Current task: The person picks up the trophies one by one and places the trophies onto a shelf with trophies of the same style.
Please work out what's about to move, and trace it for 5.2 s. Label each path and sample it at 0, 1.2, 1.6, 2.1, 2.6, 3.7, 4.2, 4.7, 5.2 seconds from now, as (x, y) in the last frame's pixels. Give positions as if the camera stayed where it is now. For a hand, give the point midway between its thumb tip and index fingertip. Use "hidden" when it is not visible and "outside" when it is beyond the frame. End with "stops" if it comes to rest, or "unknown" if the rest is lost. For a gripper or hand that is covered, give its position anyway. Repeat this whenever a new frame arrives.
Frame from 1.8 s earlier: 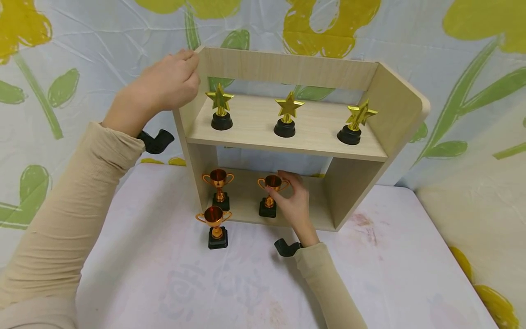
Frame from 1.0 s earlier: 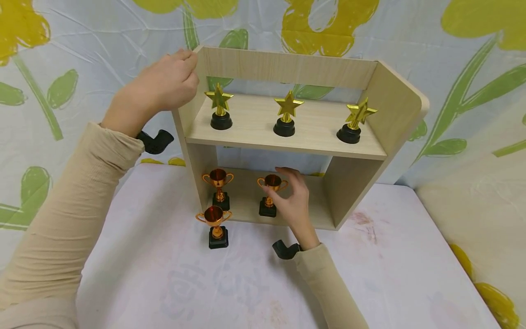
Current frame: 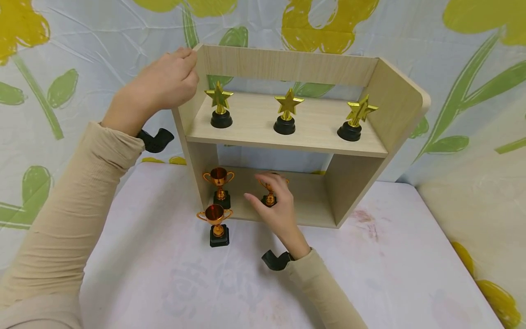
right hand: (258, 186) (234, 204) (227, 209) (223, 213) (222, 213) (222, 213) (222, 213) (225, 213) (228, 209)

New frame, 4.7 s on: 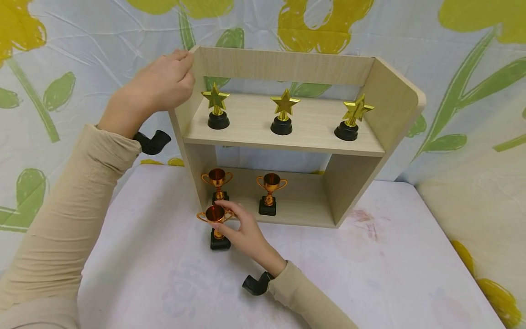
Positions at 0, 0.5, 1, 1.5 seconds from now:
bronze cup trophy with black base: (218, 228) (221, 224) (225, 221) (229, 218)
right hand: (223, 214) (226, 210) (230, 206) (234, 204)

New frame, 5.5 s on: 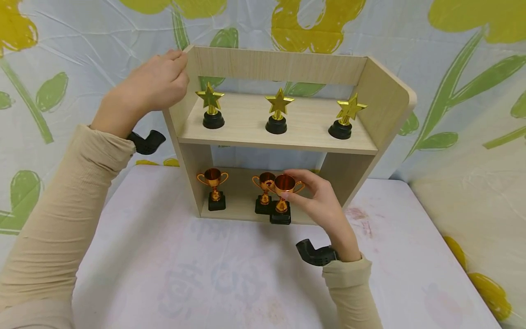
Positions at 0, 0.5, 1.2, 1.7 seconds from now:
bronze cup trophy with black base: (283, 200) (292, 197) (307, 194) (311, 195)
right hand: (291, 184) (303, 181) (318, 177) (321, 178)

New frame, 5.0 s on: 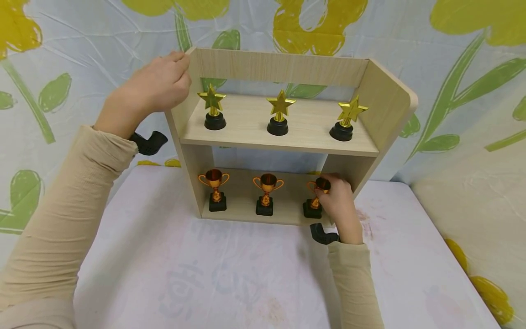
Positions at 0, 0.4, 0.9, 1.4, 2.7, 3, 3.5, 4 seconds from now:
right hand: (327, 183) (328, 183) (328, 182) (321, 176) (281, 181) (277, 184) stops

